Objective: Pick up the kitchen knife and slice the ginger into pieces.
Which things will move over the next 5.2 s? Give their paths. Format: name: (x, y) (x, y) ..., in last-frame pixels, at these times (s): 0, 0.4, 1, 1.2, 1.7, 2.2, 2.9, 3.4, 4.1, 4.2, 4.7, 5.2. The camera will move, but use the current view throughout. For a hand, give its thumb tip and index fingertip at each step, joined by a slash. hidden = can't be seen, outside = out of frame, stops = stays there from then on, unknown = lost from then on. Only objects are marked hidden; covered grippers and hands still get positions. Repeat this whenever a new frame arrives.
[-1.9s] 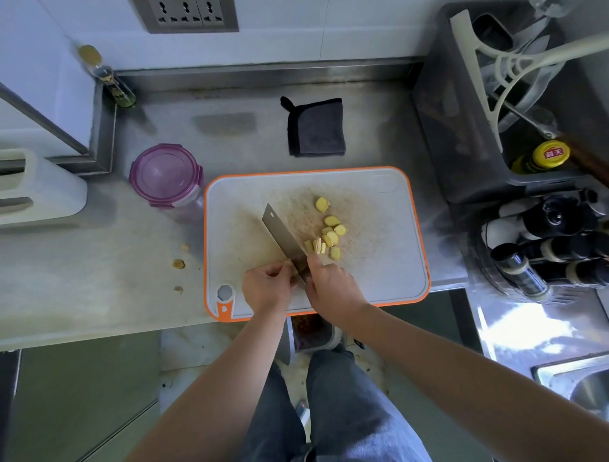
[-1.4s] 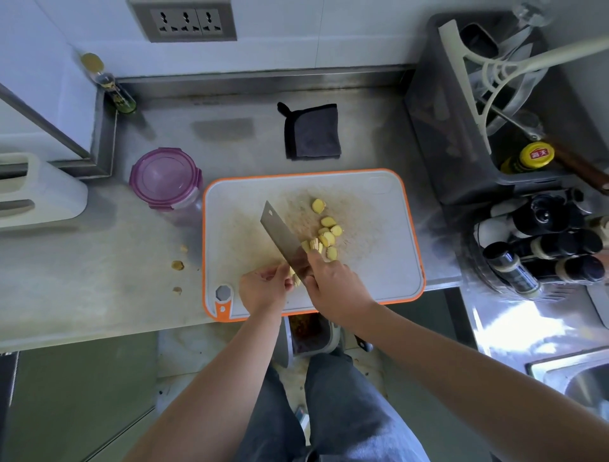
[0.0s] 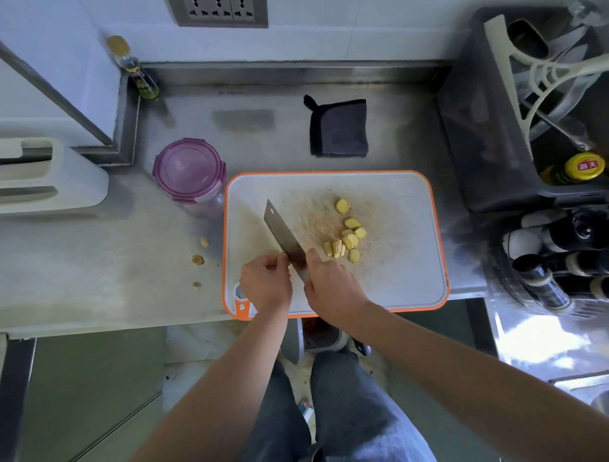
right hand: (313, 274)/(309, 264) (304, 269)/(304, 258) (306, 260)/(307, 251) (303, 266)/(304, 256) (310, 262)/(310, 252) (315, 270)/(314, 262) (308, 263)/(306, 253) (304, 264)/(303, 245) (304, 265)/(300, 237) (305, 264)/(301, 236) (307, 268)/(304, 244) (306, 270)/(301, 245)

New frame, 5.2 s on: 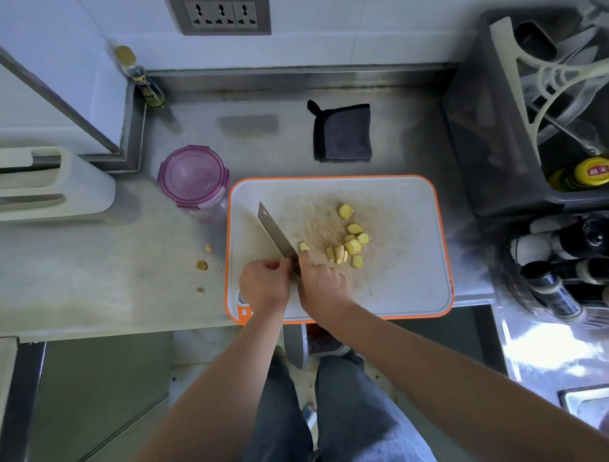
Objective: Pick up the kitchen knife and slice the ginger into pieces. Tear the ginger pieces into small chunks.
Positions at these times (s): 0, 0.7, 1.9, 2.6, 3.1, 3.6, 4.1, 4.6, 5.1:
steel cleaver with black handle: (288, 251) (340, 232) (346, 245) (293, 248) (329, 239) (333, 238) (351, 234) (383, 227) (385, 228)
small ginger stub: hidden (295, 251) (284, 260) (262, 259) hidden hidden hidden hidden hidden
oval ginger slice: (345, 211) (345, 211) (345, 211) (267, 215) stops
oval ginger slice: (355, 229) (355, 229) (355, 229) (271, 228) stops
narrow ginger end piece: hidden (315, 281) (315, 281) (285, 282) stops
left hand: (286, 257)/(291, 272) (301, 250)/(294, 269) (298, 289)/(273, 250) (270, 284)/(254, 250) (267, 274)/(265, 264) (280, 272)/(273, 261) (281, 269)/(267, 257) (263, 245)/(262, 237) (277, 272)/(273, 264)
right hand: (308, 276)/(304, 251) (345, 244)/(347, 236) (354, 267)/(356, 252) (300, 277)/(301, 265) (332, 254)/(329, 248) (337, 251)/(336, 241) (359, 244)/(362, 240) (393, 239)/(401, 223) (302, 265)/(299, 255)

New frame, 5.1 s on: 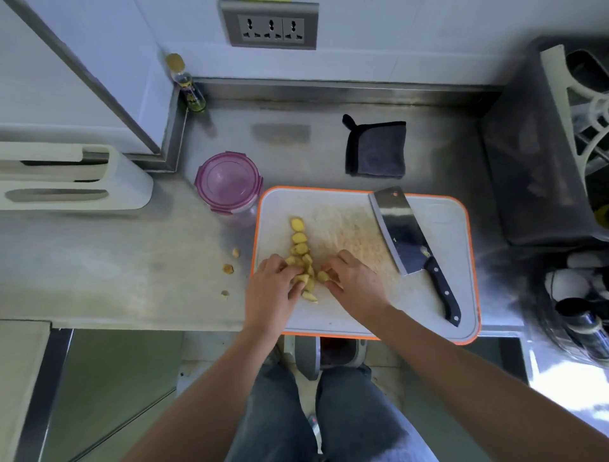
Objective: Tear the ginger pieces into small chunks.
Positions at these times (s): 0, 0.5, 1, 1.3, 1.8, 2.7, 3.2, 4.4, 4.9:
blocky stack of ginger slices: hidden (302, 265) (339, 255) (337, 240) (339, 214) stops
left hand: (301, 283)/(298, 274) (304, 269)/(294, 267) (343, 256)/(338, 260) (333, 240)/(330, 242) (288, 221)/(292, 221) (279, 260)/(272, 259) (284, 260)/(279, 263) (276, 269)/(274, 263) (273, 261)/(271, 261)
right hand: (327, 278)/(324, 267) (328, 271)/(322, 261) (340, 265)/(339, 250) (334, 248)/(332, 232) (343, 219)/(338, 207) (303, 259)/(297, 250) (311, 258)/(310, 257) (280, 268)/(287, 263) (281, 258)/(285, 264)

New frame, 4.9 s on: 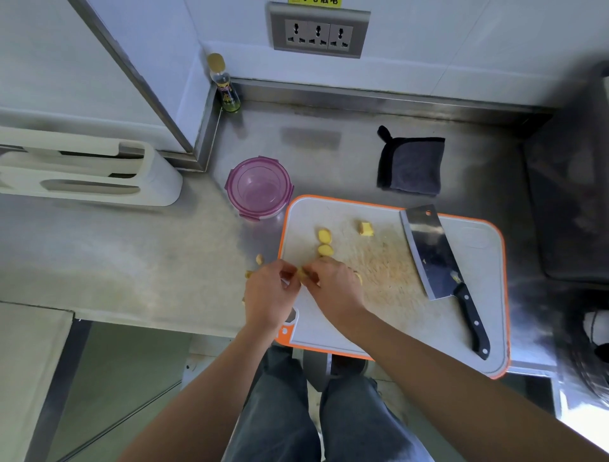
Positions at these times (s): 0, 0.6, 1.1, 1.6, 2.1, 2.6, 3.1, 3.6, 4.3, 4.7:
oblong stack of ginger slices: (301, 272) (332, 244) (351, 221) (341, 219) stops
round stack of ginger slices: hidden hidden hidden hidden hidden hidden hidden (344, 260) (352, 244) (332, 212)
small ginger slice: (356, 283) (356, 283) (356, 283) (361, 278) (359, 280) (356, 280) (348, 262) hidden hidden hidden
left hand: (297, 272)/(295, 272) (328, 244)/(333, 243) (342, 215)/(347, 219) (332, 239)/(334, 232) (334, 282)/(335, 272) (313, 265)/(313, 257) (326, 263)/(320, 256) (337, 262)/(336, 258) (350, 249)/(353, 244) (330, 207)/(331, 210)
right hand: (305, 270)/(308, 277) (337, 245)/(338, 239) (362, 224)/(364, 219) (353, 283)/(348, 281) (371, 270)/(365, 263) (360, 277)/(354, 274) (354, 263)/(350, 259) (353, 263)/(349, 256) (355, 249)/(356, 240) (367, 240)/(363, 224)

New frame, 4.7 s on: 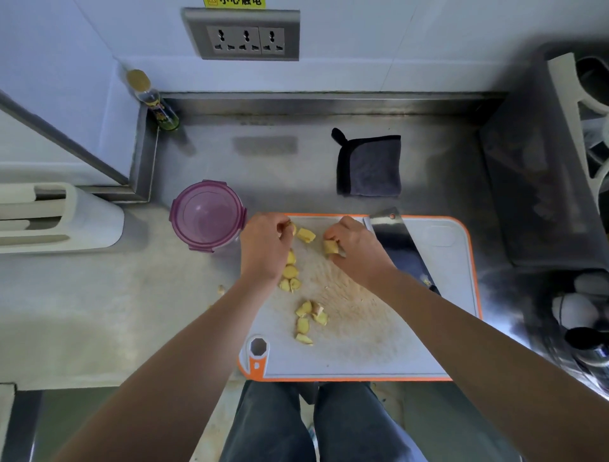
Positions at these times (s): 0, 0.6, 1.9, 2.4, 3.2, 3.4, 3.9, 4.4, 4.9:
blocky stack of ginger slices: (331, 247) (316, 235) stops
oval ginger slice: (290, 257) hidden (286, 258) (288, 262) (289, 263) (291, 267) (294, 262) (285, 263) (275, 258)
oval ginger slice: (290, 271) (290, 271) (290, 271) (289, 276) hidden hidden hidden hidden (278, 277)
left hand: (289, 225)/(290, 229) (287, 241)/(289, 226) (284, 269)/(281, 257) (280, 259)/(280, 252) (278, 259)/(276, 259) (287, 262)/(280, 262) (281, 267)/(277, 269) (282, 269)/(280, 271) (267, 257)/(266, 256)
right hand: (333, 253)/(327, 236) (319, 239)/(312, 233) (312, 256)/(314, 257) (301, 276)/(300, 272) (304, 262)/(299, 262) (300, 262)/(296, 258) (295, 258)/(299, 258) (290, 267)/(290, 259) (295, 274)/(290, 270)

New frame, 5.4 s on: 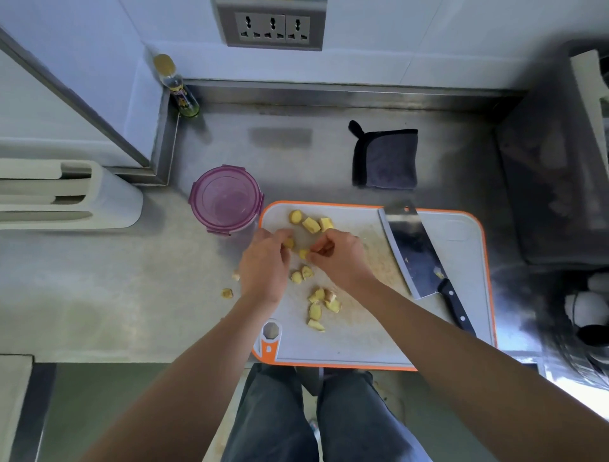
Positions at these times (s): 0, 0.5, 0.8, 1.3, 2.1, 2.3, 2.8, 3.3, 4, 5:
left hand: (283, 246)/(289, 227) (283, 248)/(284, 242) (285, 245)/(285, 242) (288, 253)/(285, 238) (316, 297)/(320, 280) (318, 296)/(316, 281) (319, 297)/(318, 279) (318, 299)/(316, 282) (316, 298)/(315, 283) (283, 258)/(280, 244)
right hand: (311, 257)/(314, 253) (300, 247)/(300, 246) (304, 251)/(297, 246) (334, 277)/(328, 269) (337, 289)/(333, 282) (338, 291)/(339, 285) (345, 292)/(344, 285) (344, 307)/(343, 300) (325, 302)/(339, 296) (310, 254)/(319, 247)

